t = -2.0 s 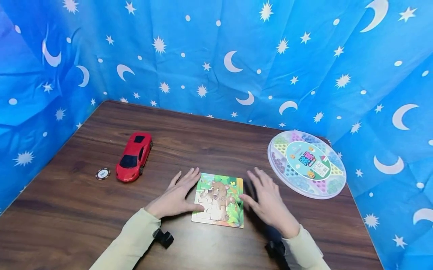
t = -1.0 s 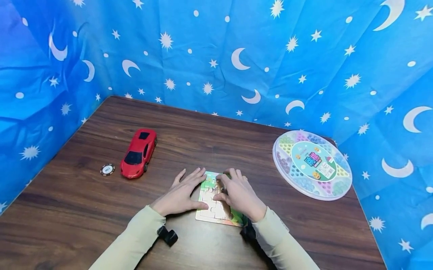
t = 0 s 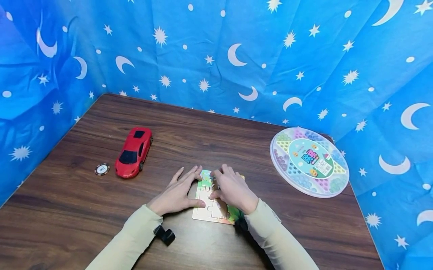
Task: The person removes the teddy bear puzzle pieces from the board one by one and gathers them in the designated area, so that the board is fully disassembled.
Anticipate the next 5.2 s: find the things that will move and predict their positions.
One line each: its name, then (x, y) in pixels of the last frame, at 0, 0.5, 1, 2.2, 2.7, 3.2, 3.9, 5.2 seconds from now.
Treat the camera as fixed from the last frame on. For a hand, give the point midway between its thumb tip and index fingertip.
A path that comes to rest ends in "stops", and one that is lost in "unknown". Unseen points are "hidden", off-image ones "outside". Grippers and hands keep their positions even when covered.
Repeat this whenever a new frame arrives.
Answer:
light green corner puzzle piece: (207, 180) (207, 179) (207, 179) (209, 180) (259, 183) (260, 189) (260, 188) hidden
right hand: (213, 186) (212, 185) (212, 184) (218, 172) (263, 177) (267, 182) (264, 186) (245, 184)

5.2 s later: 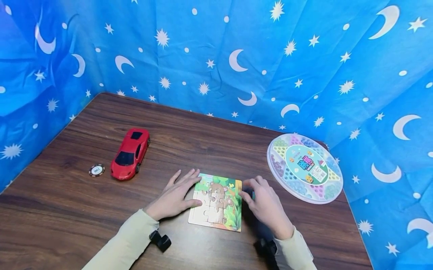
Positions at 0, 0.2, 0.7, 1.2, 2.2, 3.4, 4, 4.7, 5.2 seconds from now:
green and brown bear-head puzzle piece: (217, 186) (217, 186) (217, 186) (217, 186) (217, 185) (218, 185) (217, 187) (267, 184) (278, 197)
right hand: (243, 188) (233, 190) (224, 193) (222, 191) (222, 188) (223, 187) (219, 188) (271, 182) (287, 194)

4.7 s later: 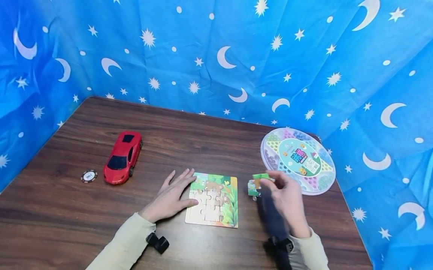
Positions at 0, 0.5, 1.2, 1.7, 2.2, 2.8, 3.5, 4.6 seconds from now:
green and brown bear-head puzzle piece: (260, 179) (273, 191) (273, 192) (273, 192) (273, 191) (272, 191) hidden (274, 192)
right hand: (265, 177) (282, 188) (280, 188) (280, 190) (280, 191) (279, 191) (250, 184) (233, 189)

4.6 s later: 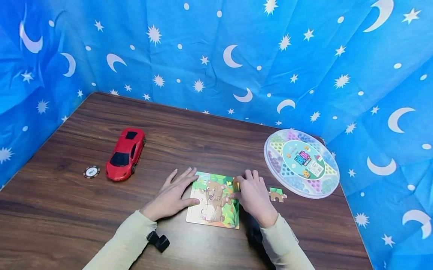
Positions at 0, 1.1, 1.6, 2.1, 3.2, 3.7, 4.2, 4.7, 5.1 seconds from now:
green corner puzzle piece with yellow butterfly: (229, 186) (229, 186) (230, 186) (228, 185) (241, 182) (294, 190) (297, 199) stops
right hand: (235, 190) (235, 189) (236, 190) (235, 188) (249, 183) (299, 186) (305, 197) (304, 201) (303, 202)

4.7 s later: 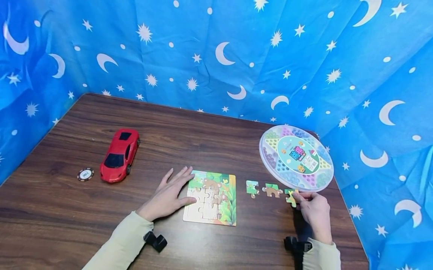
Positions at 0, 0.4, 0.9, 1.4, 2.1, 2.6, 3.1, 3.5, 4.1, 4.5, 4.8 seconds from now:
right hand: (299, 196) (299, 196) (299, 196) (301, 195) (252, 186) (214, 193) (206, 196) stops

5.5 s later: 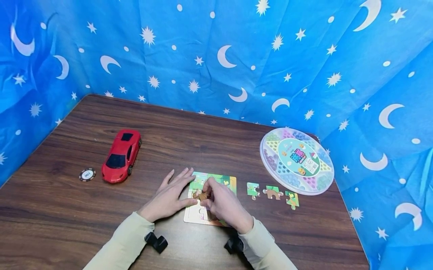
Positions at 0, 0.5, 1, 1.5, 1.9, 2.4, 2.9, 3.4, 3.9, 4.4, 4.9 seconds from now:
tan bear-arm edge puzzle piece: (200, 195) (199, 196) (200, 195) (229, 195) (259, 209) (255, 211) (254, 210) (254, 210) (254, 210) (253, 210) (250, 212)
right hand: (205, 197) (206, 196) (208, 195) (235, 193) (266, 206) (263, 208) (263, 209) (262, 209) (262, 209) (261, 209) (247, 201)

